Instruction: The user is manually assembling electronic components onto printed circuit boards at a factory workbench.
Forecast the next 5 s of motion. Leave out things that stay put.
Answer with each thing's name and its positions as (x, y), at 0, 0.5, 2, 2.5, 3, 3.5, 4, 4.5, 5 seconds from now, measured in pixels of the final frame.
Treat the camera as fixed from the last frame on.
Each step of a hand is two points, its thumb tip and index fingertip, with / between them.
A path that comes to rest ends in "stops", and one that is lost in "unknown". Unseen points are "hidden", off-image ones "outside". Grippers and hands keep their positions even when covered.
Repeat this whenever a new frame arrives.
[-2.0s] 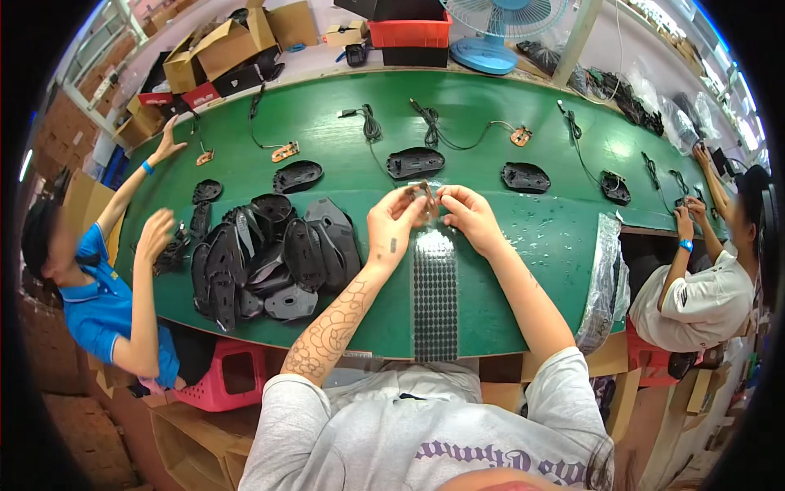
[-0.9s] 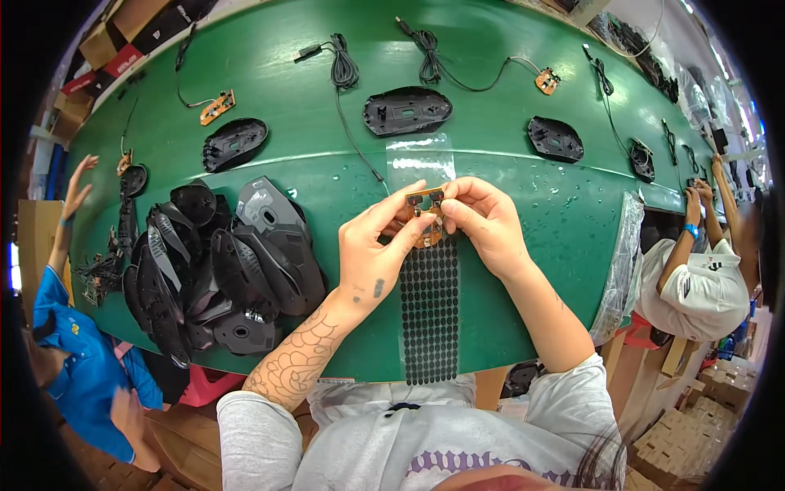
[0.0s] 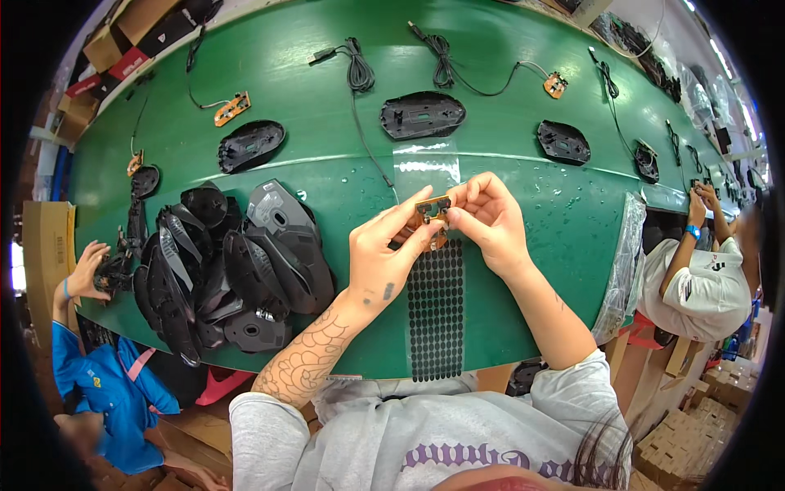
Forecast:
orange mouse circuit board with cable: (434, 221) (479, 167) (456, 183) (458, 184) (459, 185) (460, 186) (466, 187) (455, 204) (442, 203)
clear sheet of black oval pads: (434, 270) (434, 270) (434, 270) (434, 270) (434, 270) (434, 270) (434, 296) (406, 263) (406, 263)
left hand: (432, 233)/(427, 190) (419, 230)/(417, 217) (445, 249)/(445, 246) (446, 250)/(446, 245) (449, 249)/(448, 244) (449, 251)/(449, 246) (455, 254)/(460, 248) (422, 212)/(413, 201) (415, 209)/(398, 204)
right hand: (451, 220)/(467, 201) (500, 168)/(511, 158) (476, 180)/(486, 157) unknown

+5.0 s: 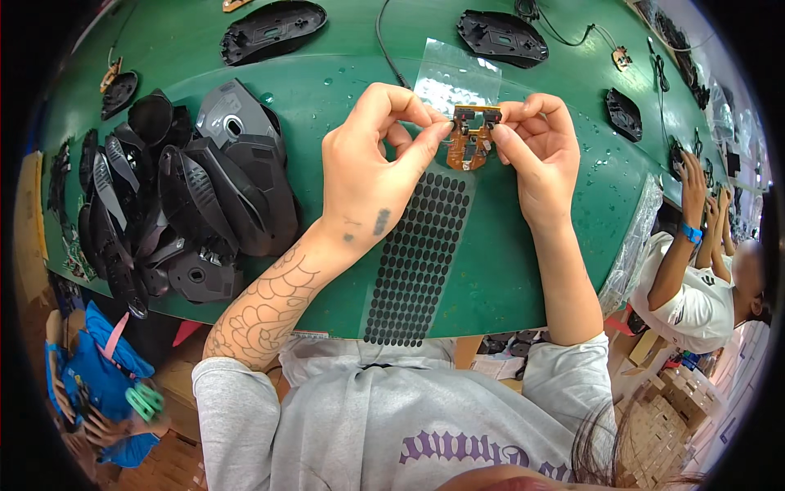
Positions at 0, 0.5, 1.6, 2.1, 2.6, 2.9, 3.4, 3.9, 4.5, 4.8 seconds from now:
orange mouse circuit board with cable: (472, 136) (461, 139) (452, 137) (453, 105) outside hidden outside outside stops
left hand: (439, 137)/(418, 126) (427, 137)/(418, 124) (426, 141)/(432, 104) (399, 111)/(397, 64) (386, 114)/(378, 58) (426, 127)/(433, 77) (435, 130)/(458, 107) unknown
right hand: (497, 136)/(522, 110) (484, 137)/(495, 101) (473, 132)/(467, 99) (488, 86)/(482, 68) unknown

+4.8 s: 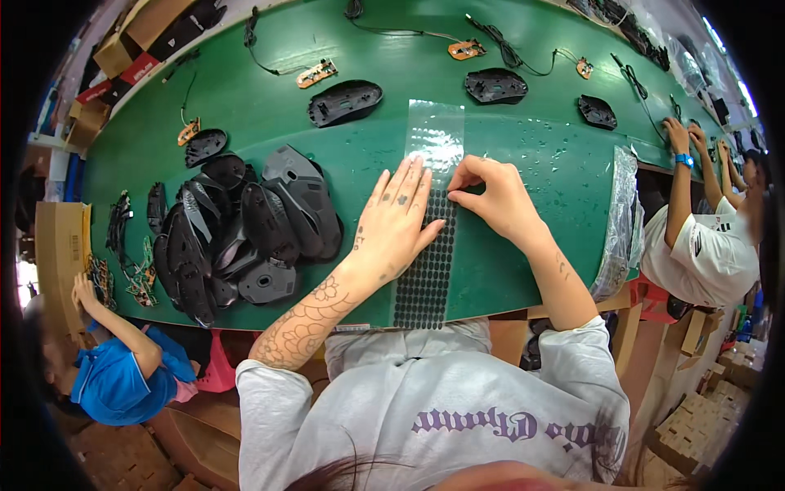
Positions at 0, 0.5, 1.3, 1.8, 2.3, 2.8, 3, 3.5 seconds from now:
orange mouse circuit board with cable: (315, 74) (315, 74) (338, 20) (445, 116) (454, 130) stops
left hand: (432, 221)/(427, 175) (438, 225)/(428, 175) (359, 35)/(336, 42) (435, 114)/(433, 116) (445, 137)/(442, 131) stops
right hand: (462, 199)/(463, 188) (457, 209)/(461, 200) (469, 123)/(486, 119) (472, 115)/(483, 103) (478, 125)/(490, 106) (478, 129)/(490, 104) (476, 130)/(488, 103) (475, 131)/(483, 109)

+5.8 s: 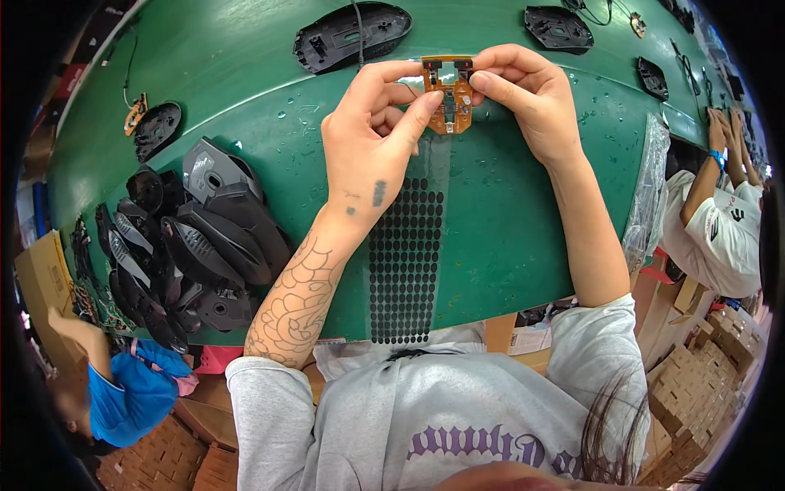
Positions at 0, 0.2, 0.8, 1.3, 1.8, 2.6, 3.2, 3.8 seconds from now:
orange mouse circuit board with cable: (449, 93) (448, 92) (445, 89) (448, 90) (478, 59) (459, 68) (460, 73) (449, 84)
clear sheet of black oval pads: (410, 203) (410, 203) (410, 203) (410, 203) (410, 203) (410, 203) (420, 216) (422, 206)
left hand: (435, 106)/(421, 72) (434, 106)/(421, 71) (432, 102)/(417, 71) (430, 102)/(424, 70) (384, 148)/(396, 131) (414, 191)/(411, 187) (425, 185)/(430, 178) (414, 85)/(406, 73)
right hand: (475, 86)/(468, 65) (474, 84)/(468, 66) (471, 84)/(470, 71) (474, 84)/(469, 66) (505, 52)/(491, 33) (485, 60)/(474, 41) (485, 64)/(474, 46) (472, 77)/(464, 58)

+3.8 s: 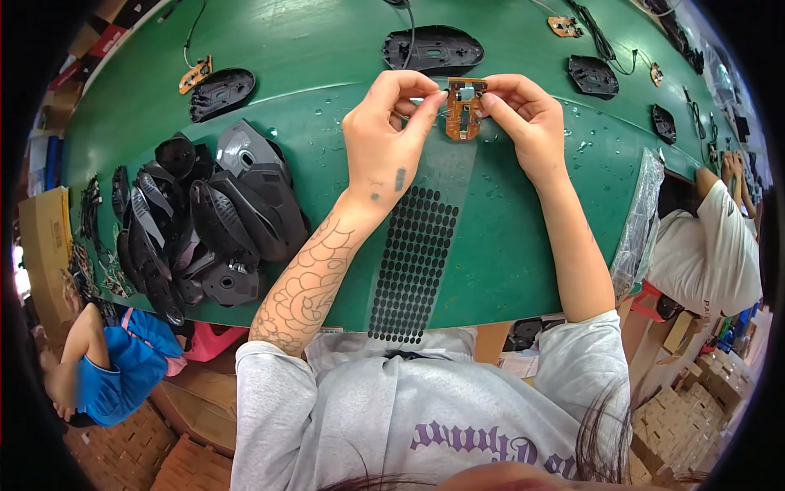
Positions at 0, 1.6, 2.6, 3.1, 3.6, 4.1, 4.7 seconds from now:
orange mouse circuit board with cable: (465, 108) (463, 106) outside hidden hidden hidden hidden
left hand: (436, 105)/(431, 94) (440, 104)/(432, 93) outside (483, 288)/(507, 276) (462, 326)/(482, 297) (471, 333)/(491, 302) (466, 285)/(465, 263)

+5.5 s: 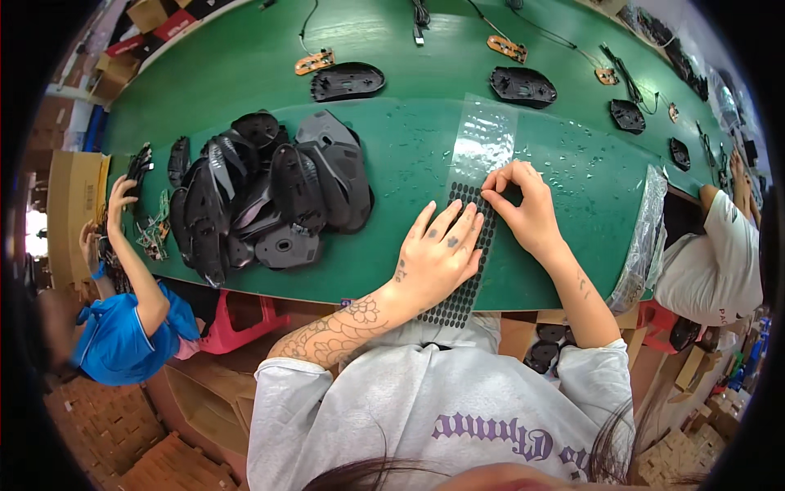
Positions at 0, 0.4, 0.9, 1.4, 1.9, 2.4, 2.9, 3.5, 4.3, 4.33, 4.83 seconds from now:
orange mouse circuit board with cable: (314, 61) (314, 61) (314, 61) (314, 61) (314, 61) (344, 52) (450, 55) (475, 101) (481, 102) stops
clear sheet of black oval pads: (472, 204) (472, 204) (472, 204) (472, 204) (477, 223) (469, 208) stops
left hand: (471, 249)/(480, 217) (472, 240)/(479, 211) (475, 237)/(479, 210) (476, 235)/(479, 209) (462, 212)/(476, 190) (340, 63)/(341, 55) (450, 54)/(444, 47) (470, 107)/(462, 93) (475, 114)/(468, 97) stops
right hand: (490, 199)/(496, 193) (488, 191)/(495, 189) (493, 186)/(498, 185) (492, 186)/(495, 180) (516, 161)/(529, 158) (495, 102)/(514, 100) (499, 99)/(519, 97) (502, 110)/(524, 107) (497, 116)/(523, 113) stops

